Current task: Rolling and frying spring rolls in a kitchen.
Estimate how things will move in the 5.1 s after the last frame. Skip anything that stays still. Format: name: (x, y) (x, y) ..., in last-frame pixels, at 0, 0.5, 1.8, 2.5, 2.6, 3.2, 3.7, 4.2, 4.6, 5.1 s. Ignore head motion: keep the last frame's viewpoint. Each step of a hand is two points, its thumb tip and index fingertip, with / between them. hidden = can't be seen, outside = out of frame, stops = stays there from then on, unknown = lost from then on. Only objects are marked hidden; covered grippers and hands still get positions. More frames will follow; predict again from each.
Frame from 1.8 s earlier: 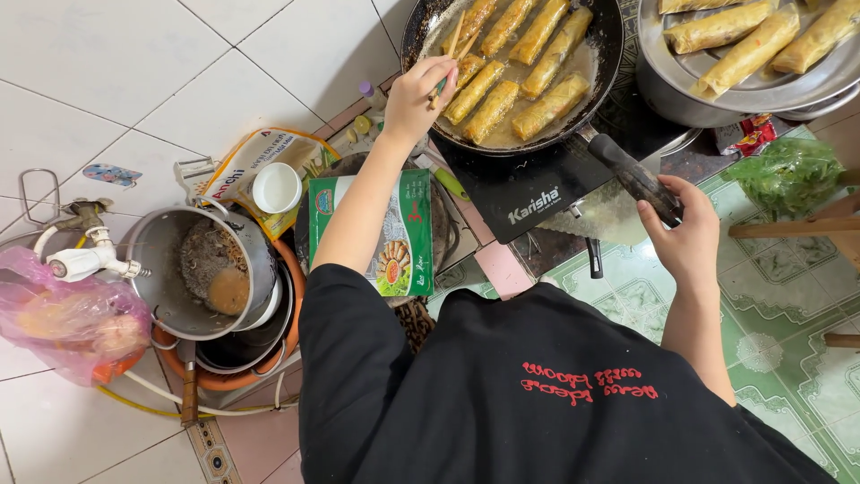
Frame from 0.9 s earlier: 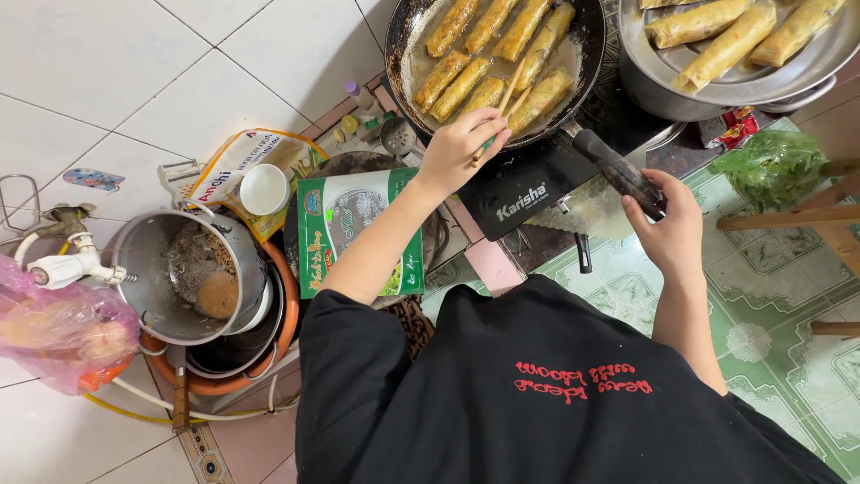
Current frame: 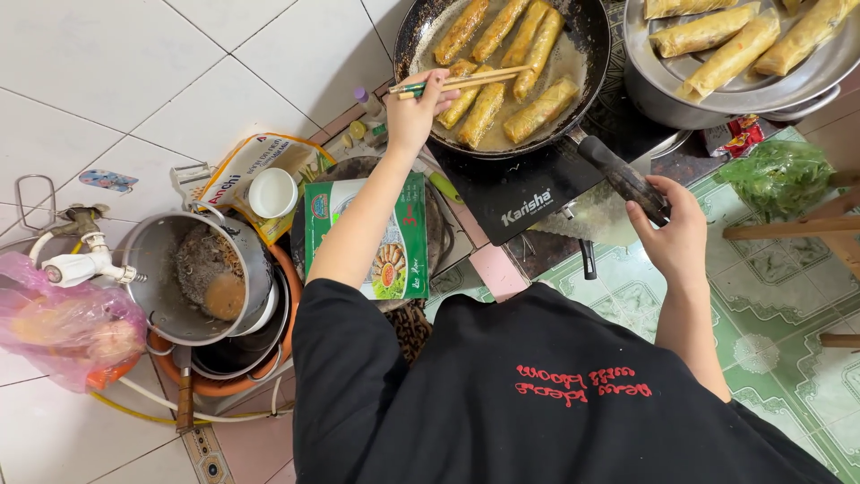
wooden chopsticks: (464, 81) (525, 95) (512, 99) (517, 139) (517, 138) (512, 139) (448, 112) (511, 138) (509, 139) (496, 177)
golden spring roll: (542, 109) (542, 109) (542, 109) (550, 91) (550, 92) (560, 91) (538, 95) (531, 98) (533, 100) (529, 94)
left hand: (439, 75)/(447, 71) (529, 127)/(527, 111) (512, 121)/(515, 109) (512, 168)/(513, 153) (512, 168)/(512, 152) (502, 162)/(507, 150) (420, 101)/(432, 101) (511, 163)/(513, 148) (509, 162)/(509, 149) (490, 201)/(492, 186)

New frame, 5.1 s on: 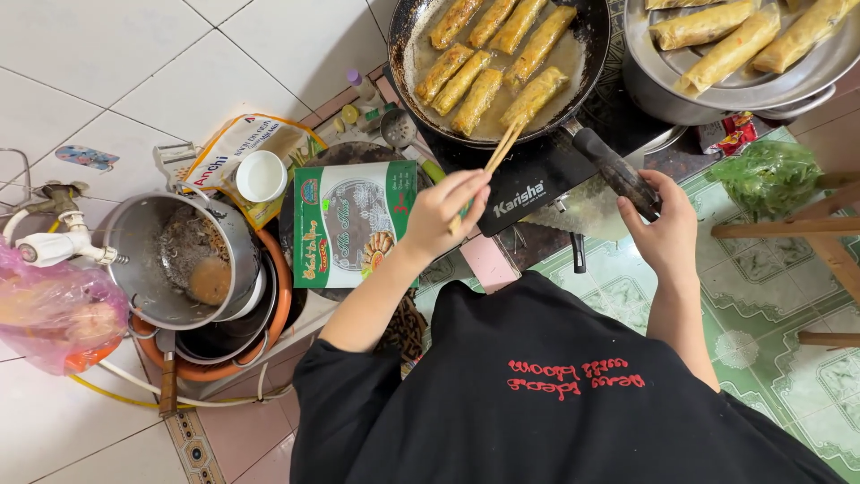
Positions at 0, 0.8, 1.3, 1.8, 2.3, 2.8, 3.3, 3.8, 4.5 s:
wooden chopsticks: (492, 164) (714, 69) (425, 169) (431, 156) (398, 152) (357, 147) stops
translucent rice paper sheet: (589, 210) (589, 210) (589, 210) (589, 210) (589, 210) (495, 194) (106, 223) (250, 208) (290, 198)
left hand: (484, 189)/(486, 174) (676, 148)/(719, 117) (456, 216)/(456, 203) (459, 181)/(450, 166) (405, 196)/(406, 170) (307, 200)/(299, 184) (287, 207)/(320, 196) (315, 214)/(297, 189) (214, 260)/(216, 260)
right hand: (620, 200)/(643, 174) (630, 220)/(647, 183) (686, 179)/(617, 198) (691, 153)/(631, 185) (620, 180)/(634, 175) (580, 219)/(586, 232) (346, 255)/(356, 252) (377, 212)/(391, 214) (406, 201)/(419, 203)

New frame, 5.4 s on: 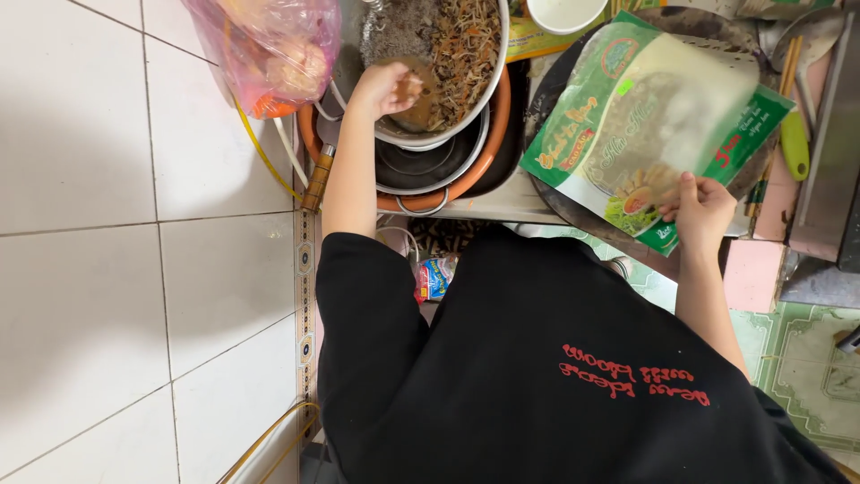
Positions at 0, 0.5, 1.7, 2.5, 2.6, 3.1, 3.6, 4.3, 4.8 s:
translucent rice paper sheet: (668, 128) (647, 120) (647, 122) (648, 115) (647, 113) (651, 114) (644, 129) (613, 93) (613, 93)
left hand: (406, 68)/(413, 79) (385, 68)/(384, 74) (432, 84)/(434, 90) (435, 24)/(436, 21) (402, 33)/(403, 51) (424, 80)/(424, 87) (400, 67)/(396, 81) (379, 69)/(384, 79) (388, 76)/(389, 76)
right hand: (684, 173)/(676, 184) (677, 185)/(679, 184) (677, 185)/(679, 184) (678, 180)/(679, 183) (677, 178)/(679, 182) (679, 181)/(681, 182) (666, 187)/(682, 181) (478, 107)/(475, 103) (405, 73)/(411, 74)

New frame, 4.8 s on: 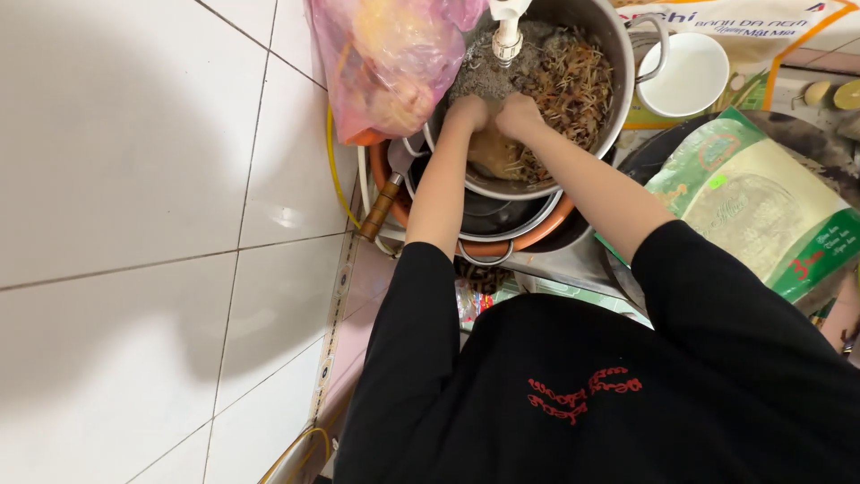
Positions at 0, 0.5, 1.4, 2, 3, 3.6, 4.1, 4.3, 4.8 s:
translucent rice paper sheet: (746, 208) (746, 208) (713, 233) (687, 229) (660, 241) (658, 237) (669, 238) stops
left hand: (482, 111)/(481, 110) (502, 119)/(505, 127) (721, 268)/(736, 257) (713, 242)/(741, 211) (727, 210)/(751, 174) (656, 251)/(660, 216) (663, 234)/(648, 196) (714, 321)/(725, 279) (647, 337)/(659, 297)
right hand: (501, 114)/(506, 114) (527, 96)/(515, 90) (735, 338)/(740, 319) (732, 331)/(739, 310) (733, 332)/(734, 310) (740, 328)/(737, 311) (747, 327)/(741, 313) (747, 326)/(741, 311) (749, 320)/(739, 306)

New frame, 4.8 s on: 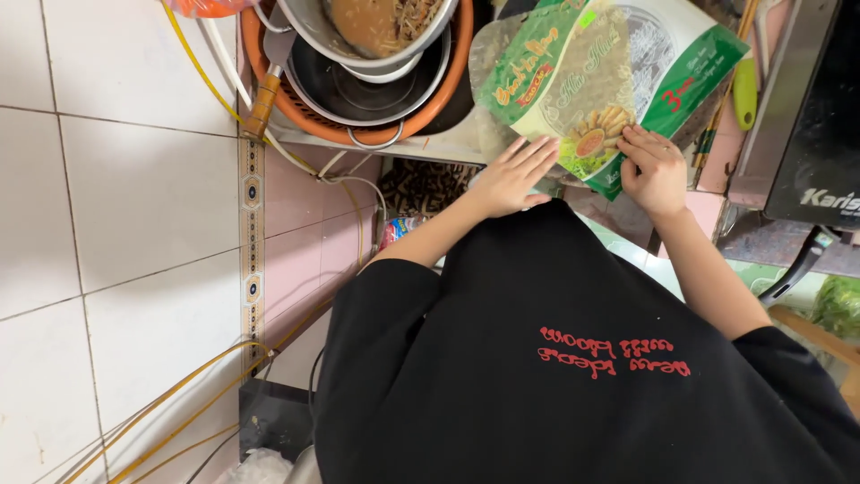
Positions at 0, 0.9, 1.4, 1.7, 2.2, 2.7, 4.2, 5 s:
translucent rice paper sheet: (551, 91) (603, 83) (616, 43) (619, 40) (608, 43) (615, 47) (625, 46) (613, 24)
left hand: (540, 194)/(544, 149) (546, 99)/(556, 88) outside outside outside (532, 99)/(540, 67) outside outside
right hand: (631, 153)/(619, 140) (623, 79)/(627, 72) (657, 71)/(661, 74) (665, 68)/(664, 69) (634, 100)/(634, 112) (625, 119)/(627, 124) (634, 125)/(626, 132) (614, 133)/(622, 152)

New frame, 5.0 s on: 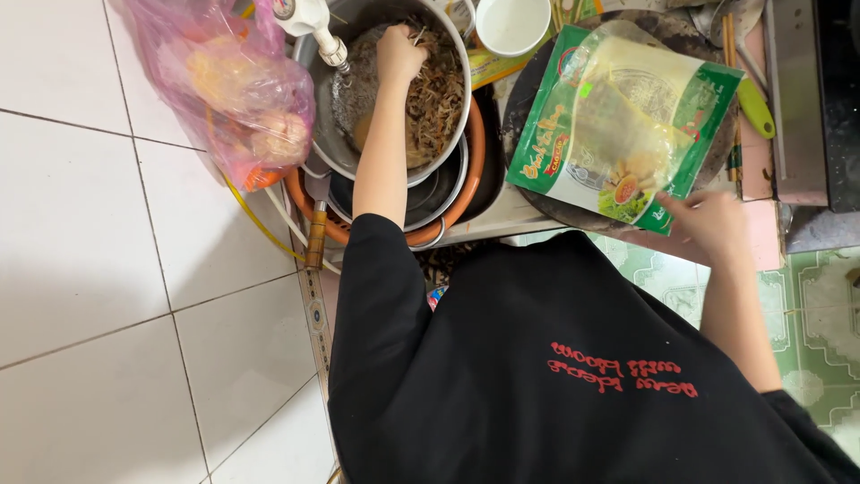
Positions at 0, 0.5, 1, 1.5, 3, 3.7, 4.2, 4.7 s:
metal spoon: (415, 36) (400, 49) (397, 49) (397, 49) hidden hidden hidden hidden
left hand: (426, 51)/(418, 36) (410, 61)/(407, 54) (410, 62)/(407, 53) (409, 62)/(405, 56) (625, 88)/(637, 42) (624, 84)/(620, 58) (641, 82)/(652, 62) (622, 73)/(632, 47)
right hand: (660, 195)/(672, 208) (686, 87)/(700, 75) (680, 90)/(689, 85) (593, 137)/(601, 124) (670, 96)/(676, 56) (640, 90)/(633, 57) (669, 90)/(664, 59) (660, 90)/(664, 77)

